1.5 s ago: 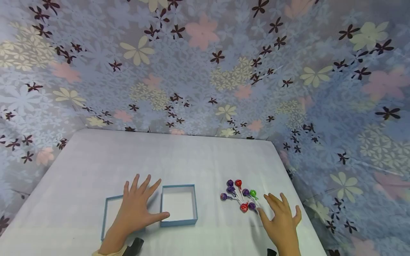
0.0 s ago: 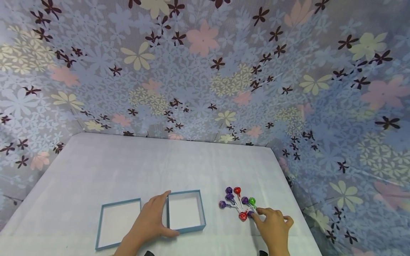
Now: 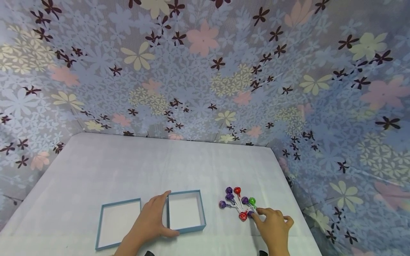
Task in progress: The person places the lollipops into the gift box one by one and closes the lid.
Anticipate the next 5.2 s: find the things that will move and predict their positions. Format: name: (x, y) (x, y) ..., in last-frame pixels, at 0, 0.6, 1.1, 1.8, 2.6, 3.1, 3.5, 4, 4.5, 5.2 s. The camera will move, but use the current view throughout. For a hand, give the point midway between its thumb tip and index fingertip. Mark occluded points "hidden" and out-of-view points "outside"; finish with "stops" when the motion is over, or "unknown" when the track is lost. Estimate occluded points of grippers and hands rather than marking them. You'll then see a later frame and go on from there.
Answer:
green lollipop: (252, 201) (252, 201) (252, 201) (252, 200) (251, 201) (252, 195) (226, 188) (191, 191) (182, 198) (176, 201)
right hand: (259, 212) (260, 211) (262, 207) (259, 206) (260, 208) (261, 201) (234, 194) (200, 196) (191, 203) (184, 206)

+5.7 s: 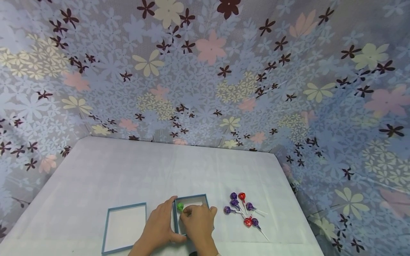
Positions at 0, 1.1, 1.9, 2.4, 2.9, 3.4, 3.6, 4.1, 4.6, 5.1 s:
right hand: (188, 212) (188, 214) (199, 202) (243, 203) (258, 217) (267, 220) (269, 223) (268, 225) stops

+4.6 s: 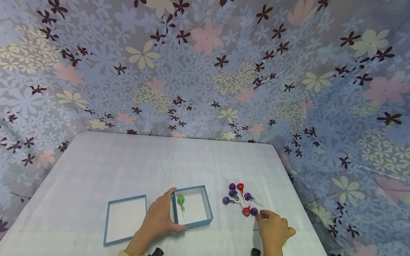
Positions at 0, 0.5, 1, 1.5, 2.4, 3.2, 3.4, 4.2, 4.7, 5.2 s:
purple lollipop: (254, 211) (255, 211) (253, 203) (225, 195) (187, 195) (186, 199) stops
right hand: (266, 215) (265, 216) (262, 206) (234, 198) (196, 196) (195, 201) (195, 200) (194, 201) (194, 203) (194, 205)

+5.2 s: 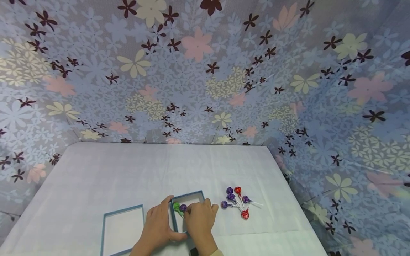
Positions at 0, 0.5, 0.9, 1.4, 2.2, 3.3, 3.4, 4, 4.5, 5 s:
right hand: (192, 211) (193, 210) (196, 201) (213, 201) (251, 210) (247, 210) (246, 210) (245, 213) (245, 216) (245, 218)

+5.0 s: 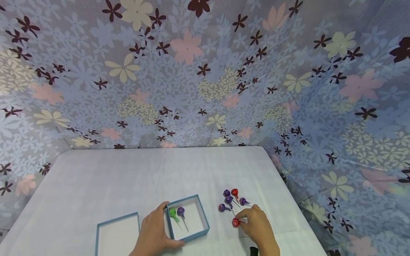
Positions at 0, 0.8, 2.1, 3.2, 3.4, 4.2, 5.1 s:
red lollipop: (236, 223) (235, 222) (207, 203) (186, 206) (186, 205) (186, 208) (188, 210)
right hand: (242, 221) (245, 225) (215, 206) (195, 207) (196, 206) (195, 211) (197, 214)

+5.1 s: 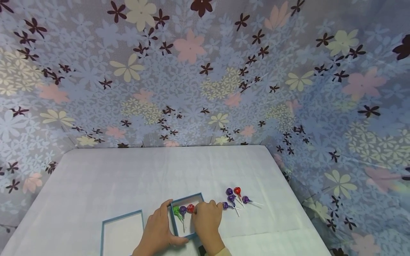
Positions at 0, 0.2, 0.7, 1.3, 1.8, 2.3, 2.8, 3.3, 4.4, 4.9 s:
purple lollipop: (225, 206) (225, 206) (225, 206) (225, 206) (225, 206) (225, 206) (225, 207) (224, 207) (220, 197) (209, 194)
right hand: (200, 212) (200, 213) (201, 208) (226, 201) (233, 202) (234, 205) (234, 204) (233, 205) (229, 197) (217, 196)

